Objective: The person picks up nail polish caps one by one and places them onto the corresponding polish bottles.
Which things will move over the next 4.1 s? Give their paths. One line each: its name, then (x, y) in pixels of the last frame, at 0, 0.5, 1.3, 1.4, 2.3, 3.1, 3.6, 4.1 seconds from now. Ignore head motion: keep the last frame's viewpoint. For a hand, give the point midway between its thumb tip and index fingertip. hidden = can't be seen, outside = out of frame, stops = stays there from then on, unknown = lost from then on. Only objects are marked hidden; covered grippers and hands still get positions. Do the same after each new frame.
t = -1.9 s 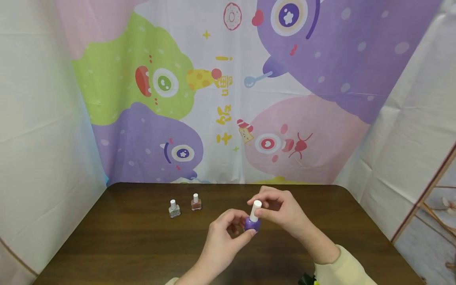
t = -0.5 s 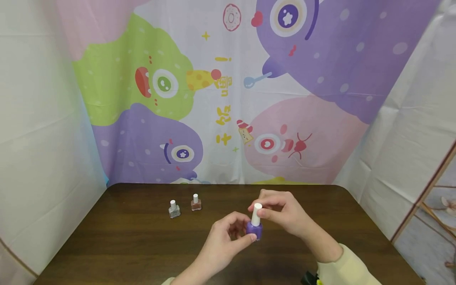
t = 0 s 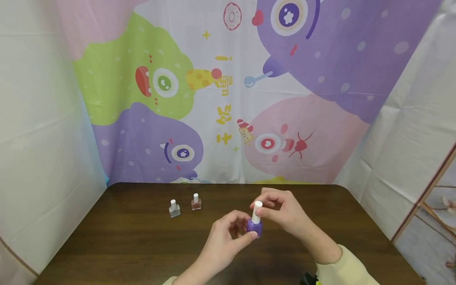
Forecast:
purple nail polish bottle: (254, 228) (254, 226) (250, 224) (248, 223) (214, 214) (194, 210) (194, 212) (195, 213)
tall white nail polish cap: (257, 211) (257, 211) (251, 208) (248, 207) (211, 202) (190, 203) (192, 204) (194, 206)
left hand: (252, 224) (252, 222) (248, 218) (245, 218) (212, 210) (193, 208) stops
right hand: (250, 206) (250, 205) (249, 197) (251, 195) (270, 192) (272, 204) (269, 205) (267, 210)

